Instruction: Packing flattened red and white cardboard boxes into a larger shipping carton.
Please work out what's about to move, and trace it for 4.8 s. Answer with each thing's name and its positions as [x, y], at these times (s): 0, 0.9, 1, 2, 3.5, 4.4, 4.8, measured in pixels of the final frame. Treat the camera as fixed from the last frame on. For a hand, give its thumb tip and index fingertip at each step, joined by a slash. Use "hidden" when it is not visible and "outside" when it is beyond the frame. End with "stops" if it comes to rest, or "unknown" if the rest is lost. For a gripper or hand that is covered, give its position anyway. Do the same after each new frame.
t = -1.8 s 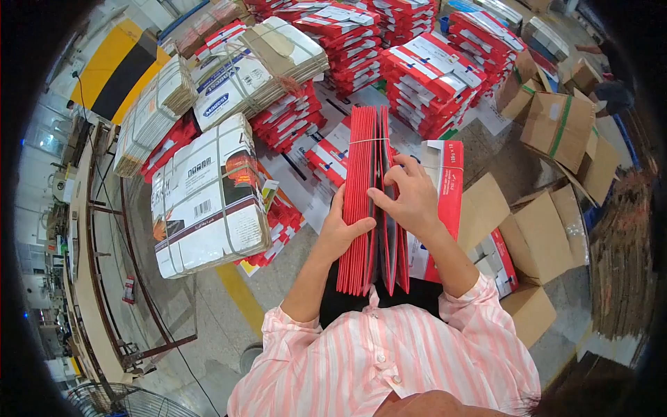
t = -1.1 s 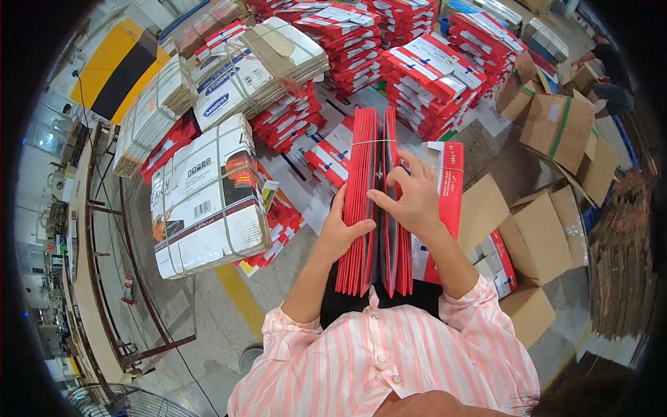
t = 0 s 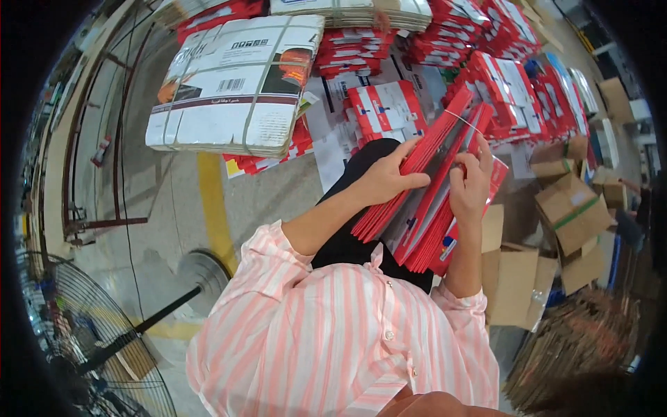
banded bundle of flat red and white boxes: [429, 182] [433, 177] [433, 178] [433, 175] [428, 176] [369, 162] [367, 158]
banded bundle of flat red and white boxes: [488, 198] [488, 198] [488, 198] [488, 198] [488, 198] [469, 231] [494, 306]
left hand: [426, 184]/[417, 139] [419, 175]/[412, 142] [419, 176]/[412, 142] [419, 174]/[416, 142] [405, 161]/[407, 141] [327, 144]/[331, 124] [322, 131]/[327, 113]
right hand: [456, 166]/[457, 161] [453, 167]/[454, 157] [451, 166]/[453, 157] [442, 159]/[450, 163] [428, 156]/[439, 157] [456, 239]/[465, 232] [491, 332]/[498, 333]

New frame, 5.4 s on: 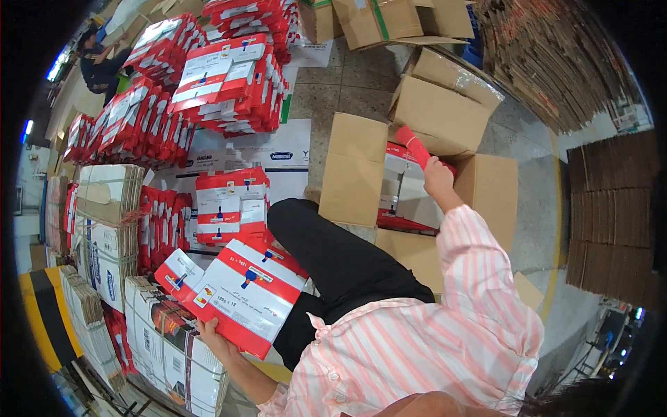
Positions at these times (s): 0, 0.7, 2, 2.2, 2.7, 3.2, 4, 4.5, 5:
banded bundle of flat red and white boxes: [236, 292] [235, 217] [407, 190] [413, 189] [423, 168] stops
banded bundle of flat red and white boxes: [419, 172] [431, 206] hidden hidden hidden hidden hidden hidden hidden
banded bundle of flat red and white boxes: [231, 202] [231, 202] [231, 202] [231, 202] [231, 202] [231, 210] [188, 192] [250, 267] [266, 261]
banded bundle of flat red and white boxes: hidden hidden hidden hidden hidden [253, 222] [220, 218] [189, 276] [211, 278]
left hand: [214, 320]/[203, 306] [222, 286]/[205, 253] [276, 267]/[265, 249] [258, 271]/[246, 257] [226, 244]/[228, 244] [228, 230]/[228, 232] [182, 217]/[172, 216] [238, 329]/[206, 312] [250, 339]/[224, 316]
right hand: [431, 179]/[435, 159] [305, 240]/[287, 224] [422, 232]/[422, 226] [418, 192]/[421, 190] [228, 164]/[226, 165] [227, 185]/[226, 188] [219, 155]/[215, 144] [281, 222]/[262, 133] [331, 253]/[298, 194]

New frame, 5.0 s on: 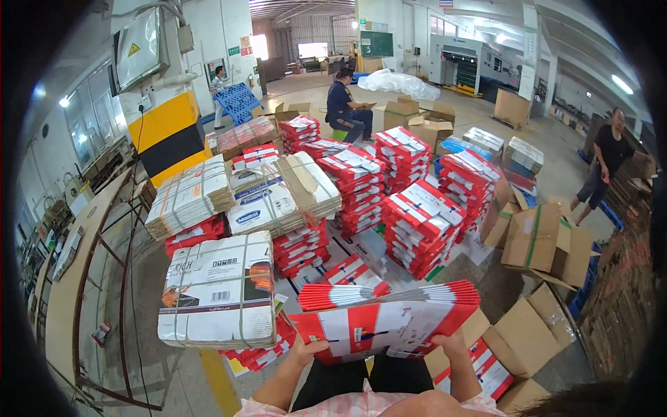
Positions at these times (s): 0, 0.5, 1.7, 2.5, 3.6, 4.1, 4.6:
banded bundle of flat red and white boxes: [384, 323] [392, 328] [396, 302] [369, 312] stops
banded bundle of flat red and white boxes: [349, 296] [351, 298] [343, 297] [327, 311] stops
left hand: [326, 344]/[327, 319] [331, 350]/[330, 326] [346, 328]/[327, 316] [374, 321]/[364, 300] [358, 322]/[340, 299] [364, 323]/[346, 298] [363, 323]/[347, 298]
right hand: [432, 343]/[437, 306] [425, 351]/[433, 318] [399, 305]/[395, 303] [380, 311]/[379, 302] [382, 310]/[380, 301] [383, 307]/[379, 299] [386, 306]/[385, 301]

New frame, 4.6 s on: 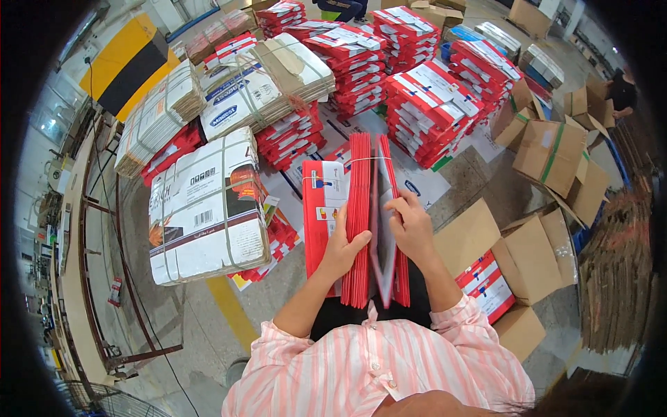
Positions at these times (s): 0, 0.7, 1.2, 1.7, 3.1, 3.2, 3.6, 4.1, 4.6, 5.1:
right hand: [396, 213]/[395, 207] [395, 212]/[395, 208] [393, 209]/[394, 204] [390, 209]/[395, 206] [383, 215]/[385, 207] [382, 216]/[386, 208] [375, 229]/[386, 206] [373, 259]/[381, 214] [378, 256]/[378, 212] [384, 251]/[387, 212]

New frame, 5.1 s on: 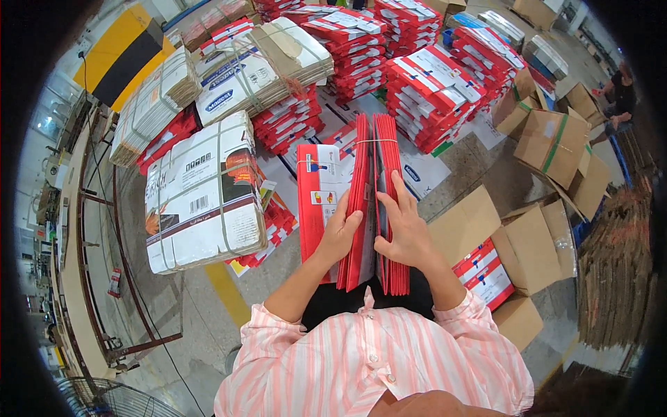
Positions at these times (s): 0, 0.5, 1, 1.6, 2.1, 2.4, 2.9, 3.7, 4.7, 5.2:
banded bundle of flat red and white boxes: [375, 204] [388, 204] [392, 204] [391, 203] [393, 203] [399, 203] [419, 222] [437, 217] stops
banded bundle of flat red and white boxes: [321, 204] [321, 204] [321, 204] [321, 204] [321, 204] [321, 204] [339, 212] [380, 200] stops
left hand: [360, 213]/[352, 187] [368, 217]/[355, 187] [376, 220]/[364, 188] [374, 223]/[364, 188] [373, 223]/[362, 189] [366, 221]/[352, 188] [321, 215]/[310, 199] [379, 214]/[360, 181] stops
right hand: [382, 237]/[385, 196] [400, 212]/[396, 190] [397, 196]/[401, 192] [392, 195]/[397, 189] [389, 198]/[396, 190] [399, 195]/[406, 177] [447, 203]/[448, 191] [406, 188]/[404, 177] [400, 189]/[406, 184] [399, 187]/[407, 173]

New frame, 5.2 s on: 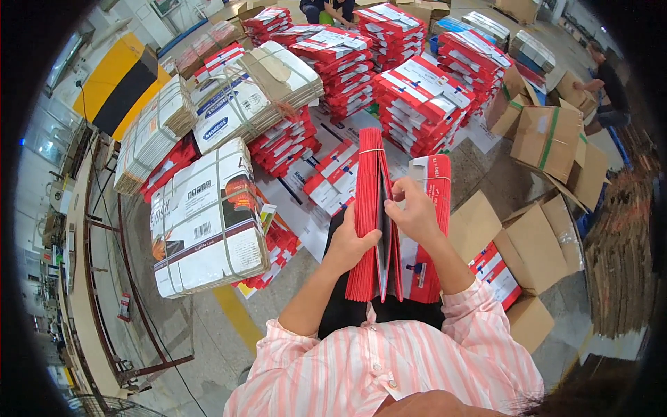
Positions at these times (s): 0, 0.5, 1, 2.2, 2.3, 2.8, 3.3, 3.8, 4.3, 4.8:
left hand: [377, 233]/[355, 198] [373, 231]/[349, 195] [369, 228]/[348, 196] [375, 229]/[356, 197] [375, 229]/[356, 197] [376, 229]/[355, 196] [375, 228]/[355, 196] [374, 226]/[358, 198] [367, 221]/[356, 198] [370, 221]/[359, 199]
right hand: [391, 202]/[399, 188] [388, 173]/[393, 149] [395, 176]/[392, 170] [389, 185]/[395, 179] [390, 184]/[396, 178] [388, 186]/[393, 181] [389, 185]/[394, 181] [387, 184]/[395, 182] [390, 186]/[395, 180] [377, 188]/[393, 185]

